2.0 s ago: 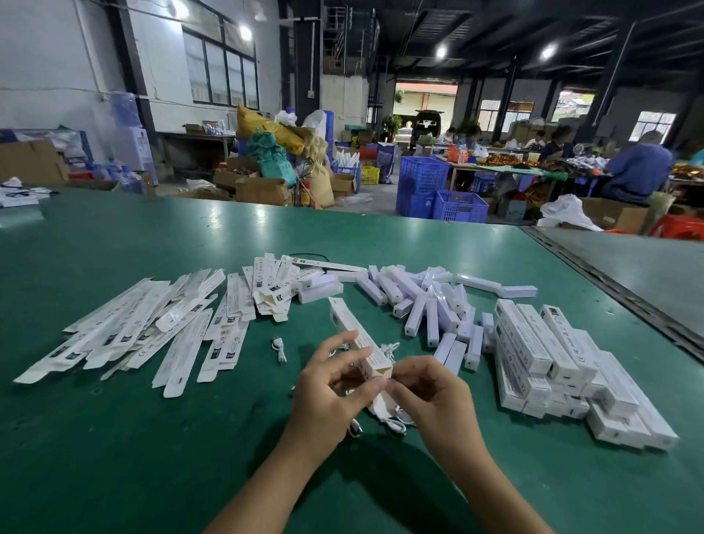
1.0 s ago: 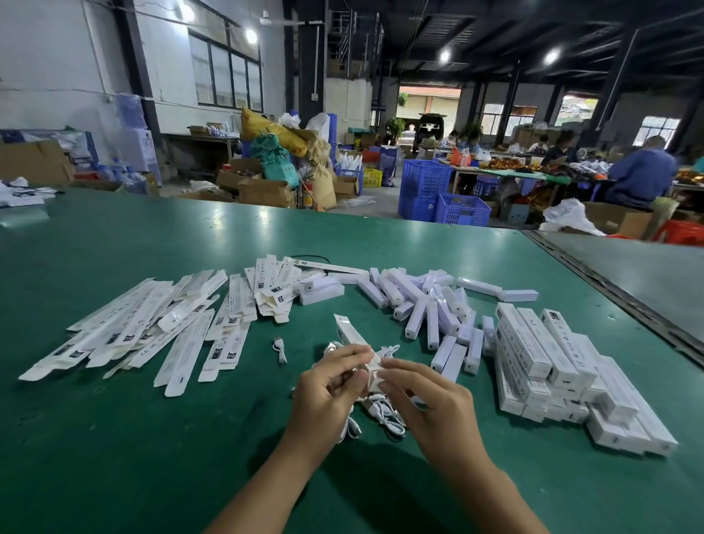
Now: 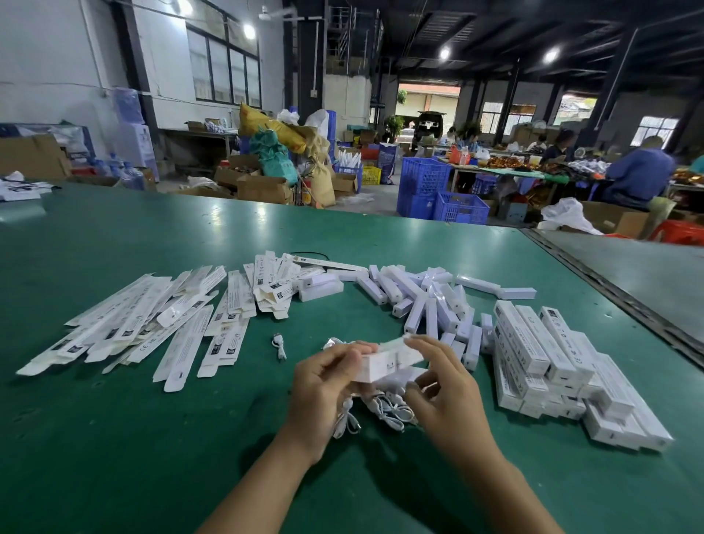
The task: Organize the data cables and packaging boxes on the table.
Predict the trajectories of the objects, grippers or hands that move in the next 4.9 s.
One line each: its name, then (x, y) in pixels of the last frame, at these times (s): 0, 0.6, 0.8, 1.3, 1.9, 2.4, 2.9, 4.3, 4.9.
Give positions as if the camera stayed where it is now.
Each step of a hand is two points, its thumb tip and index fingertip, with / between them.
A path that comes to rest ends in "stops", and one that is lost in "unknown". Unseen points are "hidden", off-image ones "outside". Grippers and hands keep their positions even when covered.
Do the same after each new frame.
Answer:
white printed packaging box: (387, 359) (351, 354) (324, 344) (302, 339) (289, 338) (296, 339) (314, 342) (306, 345) (305, 346)
white plastic light bar: (403, 379) (407, 381) (408, 382) (409, 375) (395, 357) (398, 362) (400, 362) hidden hidden
left hand: (361, 349)/(375, 354) (359, 353)/(360, 353) (328, 339)/(326, 348) (304, 334)/(308, 340) (296, 333)/(298, 333) (303, 333)/(303, 339) (326, 340)/(326, 341) (314, 337)/(312, 342) (311, 337)/(310, 342)
right hand: (401, 385)/(400, 343) (387, 397)/(383, 362) (418, 392)/(417, 359) (421, 380)/(418, 368) (408, 366)/(409, 359) (403, 368)/(403, 363) (413, 362)/(432, 355) (372, 408)/(377, 397) (373, 414)/(367, 403)

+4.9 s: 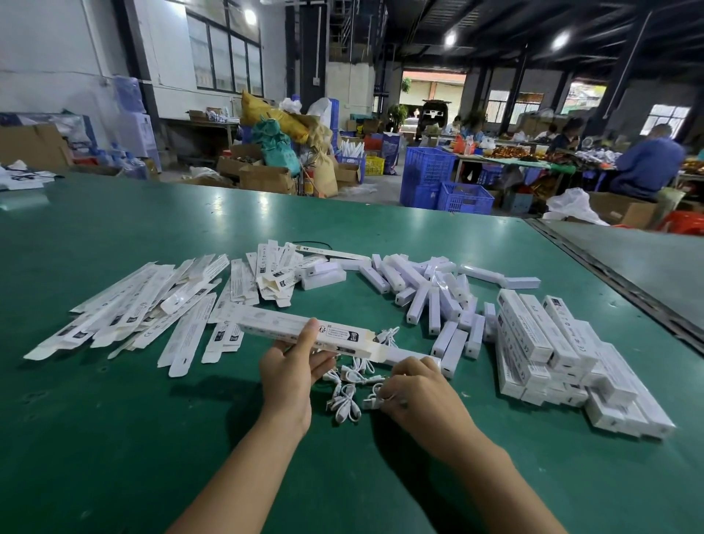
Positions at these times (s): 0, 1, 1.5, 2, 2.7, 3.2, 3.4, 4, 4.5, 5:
white printed packaging box: (308, 331) (309, 332) (309, 333) (308, 334) (309, 332) (317, 330) (322, 331) (327, 330) (322, 330) (335, 339)
coiled white data cable: (376, 399) (372, 405) (377, 400) (382, 386) (388, 363) (389, 367) (394, 376) (394, 369) (394, 364) hidden
left hand: (314, 323)/(313, 328) (314, 326)/(313, 332) (314, 325)/(314, 331) (313, 324)/(313, 332) (315, 325)/(315, 329) (331, 329)/(333, 331) (334, 331)/(338, 334) (347, 338)/(346, 336) (333, 330)/(338, 336) (339, 332)/(344, 343)
right hand: (375, 399)/(369, 389) (350, 413)/(365, 383) (363, 401)/(360, 387) (372, 400)/(366, 387) (384, 375)/(393, 359) (388, 384)/(392, 353) (389, 385)/(388, 361) (387, 385)/(385, 371) (384, 371)/(387, 357) (382, 377)/(379, 370)

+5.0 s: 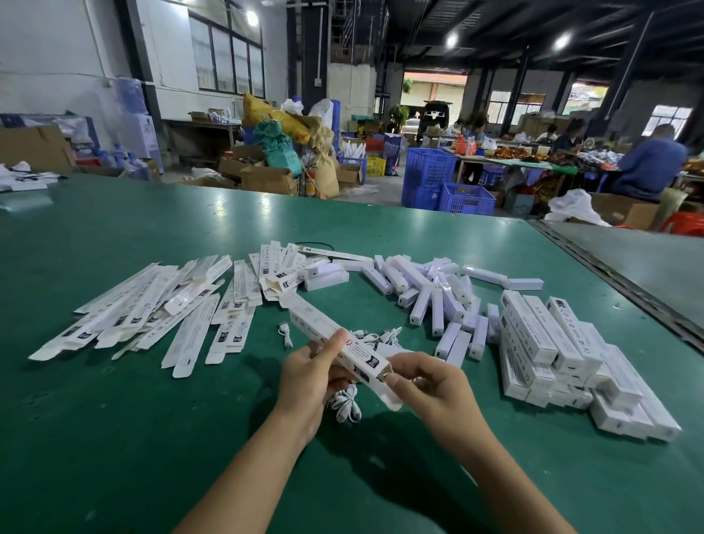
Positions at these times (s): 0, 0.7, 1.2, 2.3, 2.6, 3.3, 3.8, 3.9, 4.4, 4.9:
white printed packaging box: (339, 340) (348, 329) (357, 340) (378, 356) (371, 341) (364, 338) (388, 335) (390, 340) (387, 347) (386, 356)
left hand: (343, 333)/(348, 344) (362, 344)/(357, 322) (376, 354)/(369, 333) (378, 351)/(380, 337) (376, 357)/(382, 340) (383, 365)/(387, 344) (355, 337)/(323, 300) (350, 334)/(328, 301) (351, 337)/(348, 323) (332, 336)/(321, 322)
right hand: (386, 379)/(383, 372) (380, 379)/(384, 370) (392, 384)/(392, 377) (387, 378)/(383, 355) (391, 367)/(392, 350) (390, 372)/(395, 360) (429, 354)/(418, 347) (433, 360)/(418, 352) (421, 353)/(414, 366) (424, 350)/(427, 368)

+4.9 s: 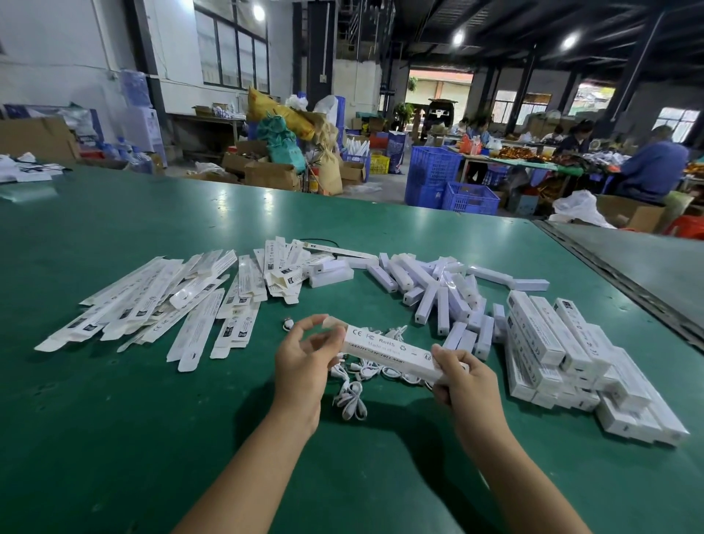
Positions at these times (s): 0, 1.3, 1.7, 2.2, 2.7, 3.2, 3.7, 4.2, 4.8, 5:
white printed packaging box: (394, 353) (402, 355) (389, 344) (536, 305) (546, 316) (552, 320) stops
white printed packaging box: (235, 326) (235, 326) (235, 326) (235, 326) (235, 326) (235, 326) (271, 317) (279, 330) (343, 324) (352, 317)
left hand: (339, 333)/(328, 318) (356, 334)/(366, 325) (335, 335)/(331, 309) (349, 347)/(344, 322) (351, 352)/(349, 330) (327, 342)/(331, 334) (291, 332)/(277, 329) (291, 360)/(272, 325) (339, 345)/(339, 324) (361, 346)/(358, 326)
right hand: (432, 349)/(434, 366) (434, 357)/(429, 367) (430, 350)/(409, 350) (547, 323)/(562, 315) (553, 336)/(576, 333) (428, 362)/(430, 352) (413, 374)/(407, 377) (407, 375)/(401, 377) (353, 379)/(355, 342) (345, 387)/(352, 342)

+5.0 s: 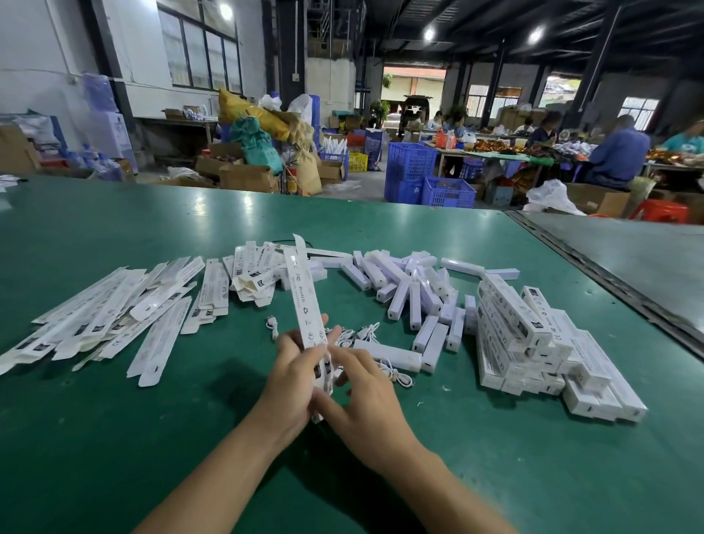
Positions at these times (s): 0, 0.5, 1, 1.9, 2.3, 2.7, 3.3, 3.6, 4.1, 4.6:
white printed packaging box: (309, 319) (295, 335) (299, 350) (307, 323) (310, 334) (319, 334) (310, 331) stops
left hand: (328, 347)/(324, 327) (289, 323)/(280, 305) (276, 328)/(273, 315) (349, 368)/(327, 316) (348, 389)/(324, 326) (352, 386)/(334, 334) (346, 382)/(327, 335) (336, 372)/(331, 332) (341, 371)/(337, 329) (341, 366)/(332, 323)
right hand: (310, 391)/(317, 344) (327, 388)/(324, 368) (336, 389)/(338, 360) (359, 372)/(344, 347) (359, 371)/(345, 349) (353, 378)/(359, 378) (370, 388)/(350, 372) (347, 387)/(342, 369) (355, 369)/(358, 356) (362, 366)/(358, 357)

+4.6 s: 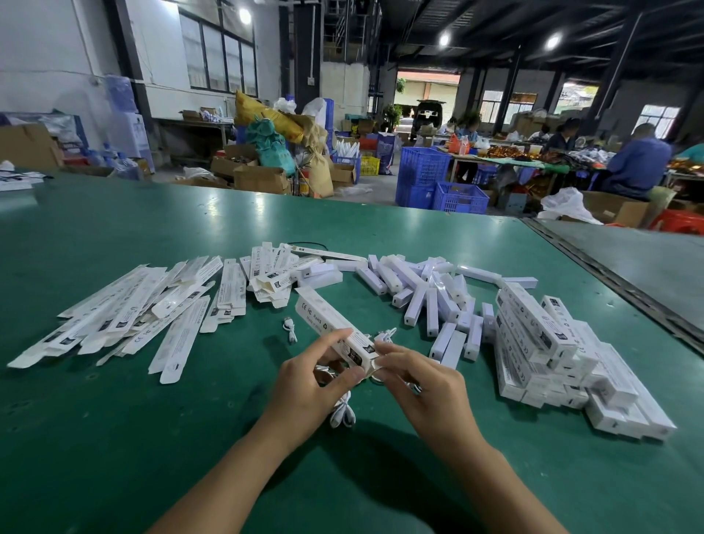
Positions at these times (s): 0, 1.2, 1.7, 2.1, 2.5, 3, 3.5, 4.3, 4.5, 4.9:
white printed packaging box: (339, 330) (352, 344) (319, 331) (294, 326) (269, 323) (270, 324) (292, 329) (302, 342) (303, 340) (309, 343)
white plastic light bar: (412, 360) (412, 360) (402, 360) (401, 359) (381, 339) (363, 352) (362, 353) (372, 360) hidden hidden
left hand: (364, 371)/(354, 328) (300, 323)/(343, 335) (332, 348)/(337, 340) (297, 327)/(305, 328) (277, 321)/(285, 326) (279, 323)/(286, 325) (304, 332)/(311, 338) (326, 346)/(333, 351) (327, 345)/(332, 349) (332, 349)/(342, 351)
right hand: (383, 372)/(379, 362) (397, 367)/(397, 341) (401, 375)/(391, 352) (419, 365)/(417, 352) (402, 361)/(406, 345) (382, 380)/(382, 361) (374, 376)/(388, 345) (379, 375)/(379, 356) (374, 375)/(375, 354) (351, 410)/(353, 347)

